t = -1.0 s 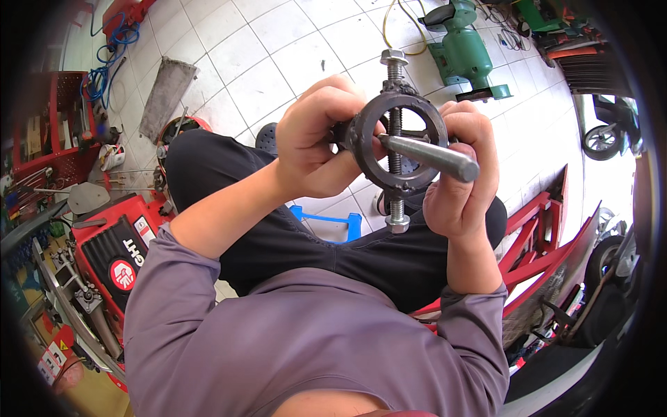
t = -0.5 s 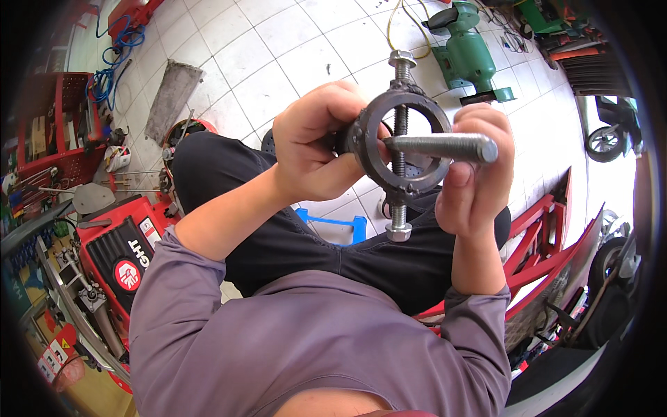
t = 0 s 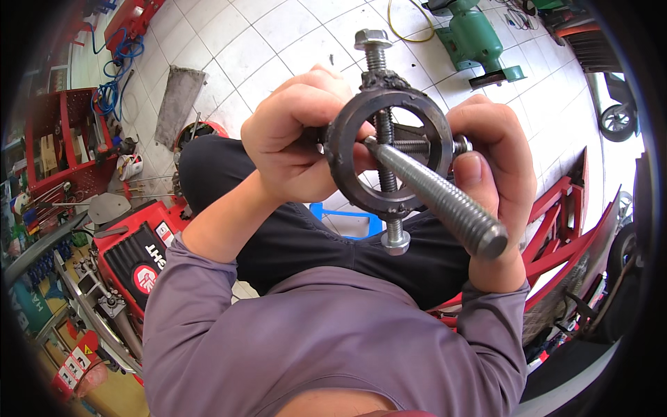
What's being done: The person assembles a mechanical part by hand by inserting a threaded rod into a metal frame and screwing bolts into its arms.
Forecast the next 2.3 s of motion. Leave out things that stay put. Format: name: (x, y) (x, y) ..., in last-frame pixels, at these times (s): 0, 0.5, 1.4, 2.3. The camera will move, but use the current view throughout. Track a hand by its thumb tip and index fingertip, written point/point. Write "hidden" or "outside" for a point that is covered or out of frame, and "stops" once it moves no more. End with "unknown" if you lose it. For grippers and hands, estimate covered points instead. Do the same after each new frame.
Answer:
right hand: (449, 160)/(440, 124) (464, 158)/(443, 140) (456, 149)/(438, 133) (439, 166)/(445, 117)

